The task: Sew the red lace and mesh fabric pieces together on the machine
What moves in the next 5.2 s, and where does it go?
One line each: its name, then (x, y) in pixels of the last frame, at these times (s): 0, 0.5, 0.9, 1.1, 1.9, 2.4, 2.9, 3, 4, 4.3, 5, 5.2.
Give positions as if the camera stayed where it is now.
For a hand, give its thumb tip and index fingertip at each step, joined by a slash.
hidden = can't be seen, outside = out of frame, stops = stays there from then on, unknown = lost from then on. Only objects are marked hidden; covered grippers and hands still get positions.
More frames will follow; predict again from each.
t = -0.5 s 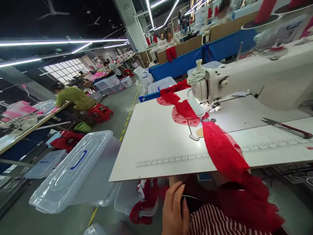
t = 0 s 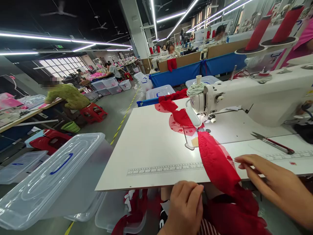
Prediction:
red lace and mesh fabric piece: (217, 162) (214, 159) (216, 158) (219, 157) (217, 157) (210, 158) (214, 155) (214, 154) (219, 158) (213, 151) (220, 158) (215, 155)
left hand: (196, 192)/(203, 187) (204, 164)/(203, 165) (194, 163)/(200, 151) (194, 161)/(199, 164) (215, 152)/(208, 158) (200, 143)/(206, 144) (205, 146)/(205, 141) unknown

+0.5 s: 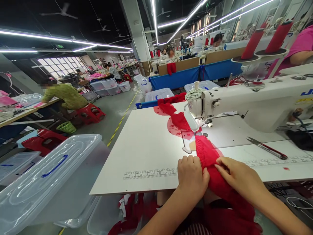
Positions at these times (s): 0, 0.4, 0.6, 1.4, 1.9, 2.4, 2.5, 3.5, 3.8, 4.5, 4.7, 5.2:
red lace and mesh fabric piece: (211, 163) (212, 162) (215, 161) (214, 161) (206, 161) (211, 159) (210, 158) (215, 162) (209, 155) (216, 162) (212, 159) (214, 162)
left hand: (201, 167)/(200, 169) (191, 167)/(198, 155) (192, 165)/(196, 167) (212, 156)/(204, 162) (197, 147)/(204, 148) (202, 150)/(202, 145) unknown
right hand: (218, 163)/(220, 168) (226, 153)/(227, 159) (232, 145)/(232, 149) unknown

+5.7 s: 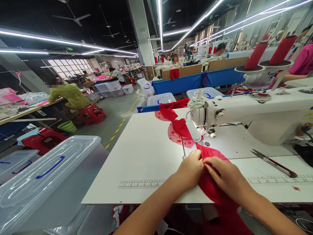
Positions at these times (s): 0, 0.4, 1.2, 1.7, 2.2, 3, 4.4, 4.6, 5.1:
red lace and mesh fabric piece: (213, 173) (214, 176) (218, 176) (217, 180) (216, 176) (215, 173) (217, 175) stops
left hand: (202, 165)/(204, 169) (199, 158)/(200, 148) (197, 156)/(202, 156) (190, 157)/(196, 158) (195, 150)/(194, 153) (193, 151)/(197, 149) (190, 149)/(195, 154) (189, 149)/(194, 154) (188, 151)/(193, 155)
right hand: (210, 163)/(205, 165) (208, 167)/(205, 171) (223, 143)/(219, 144) (206, 156)/(198, 155) (211, 156)/(203, 158) (212, 154)/(202, 155) (211, 151)/(202, 152) stops

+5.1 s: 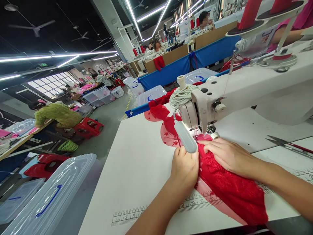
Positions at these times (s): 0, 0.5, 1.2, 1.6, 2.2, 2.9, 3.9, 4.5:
red lace and mesh fabric piece: (229, 185) (228, 184) (228, 185) (230, 187) (228, 185) (226, 178) (223, 180) (221, 175)
left hand: (188, 157)/(195, 161) (189, 153)/(195, 157) (214, 175)/(205, 161) (219, 181)/(205, 156) (216, 177)/(202, 152) (214, 174)/(202, 159) (222, 184)/(206, 154) (213, 170)/(201, 148)
right hand: (216, 151)/(207, 155) (211, 151)/(204, 155) (223, 157)/(210, 159) (224, 156)/(211, 159) (221, 152)/(208, 155) (215, 150)/(201, 151) (218, 150)/(206, 153) (212, 147)/(201, 147)

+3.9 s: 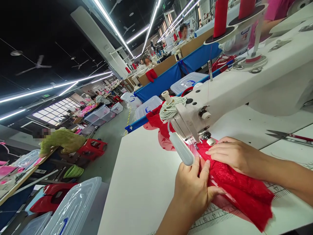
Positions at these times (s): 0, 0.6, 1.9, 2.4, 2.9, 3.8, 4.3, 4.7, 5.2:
red lace and mesh fabric piece: (235, 186) (232, 181) (218, 162) (218, 162) (222, 160) (213, 157) (210, 157) (206, 153) (198, 149)
left hand: (230, 193)/(209, 161) (219, 178)/(203, 155) unknown
right hand: (220, 155)/(209, 160) (214, 152)/(203, 153) unknown

